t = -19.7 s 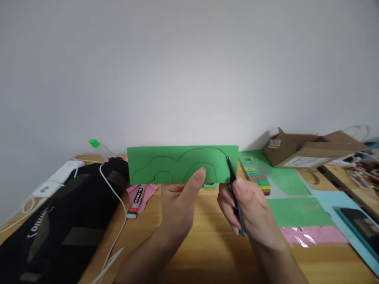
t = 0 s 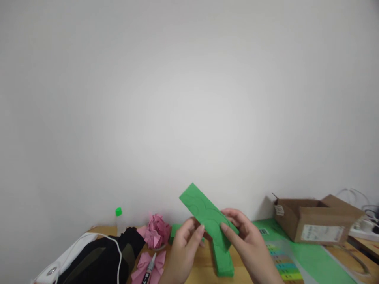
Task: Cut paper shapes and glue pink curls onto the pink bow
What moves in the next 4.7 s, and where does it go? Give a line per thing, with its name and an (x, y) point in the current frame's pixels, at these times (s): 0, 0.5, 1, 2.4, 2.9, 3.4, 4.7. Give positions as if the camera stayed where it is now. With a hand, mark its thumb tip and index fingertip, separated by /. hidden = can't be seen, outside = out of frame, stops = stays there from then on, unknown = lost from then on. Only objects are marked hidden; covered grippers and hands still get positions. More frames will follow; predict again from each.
folded green paper with drawn curves: (208, 215) (183, 204) (174, 208) (177, 214) (176, 217) (177, 224) (182, 227)
black scissors: hidden hidden (246, 235) hidden hidden hidden (220, 235)
left hand: (204, 224)/(208, 225) (185, 209)/(182, 209) (180, 213)/(177, 217) (190, 216)/(196, 223) (189, 220)/(195, 228) (195, 219)/(199, 239) (200, 224)/(199, 245)
right hand: (221, 221)/(218, 216) (225, 242)/(227, 240) (230, 229)/(224, 231) unknown

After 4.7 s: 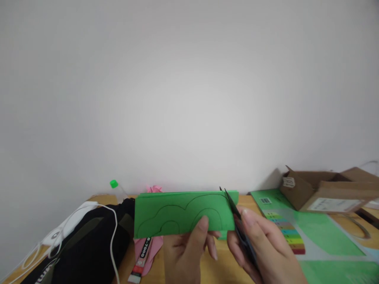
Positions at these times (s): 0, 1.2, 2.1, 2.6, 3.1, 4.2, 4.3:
left hand: (213, 212)/(210, 235) (215, 213)/(217, 237) (212, 213)/(216, 237) (210, 216)/(213, 236) (203, 215)/(213, 235) (204, 213)/(215, 237) (204, 214)/(215, 239)
right hand: (238, 207)/(232, 240) (241, 208)/(239, 245) (239, 207)/(240, 244) (241, 209)/(242, 250) (240, 211)/(243, 255) (240, 212)/(242, 250) (240, 212)/(239, 247)

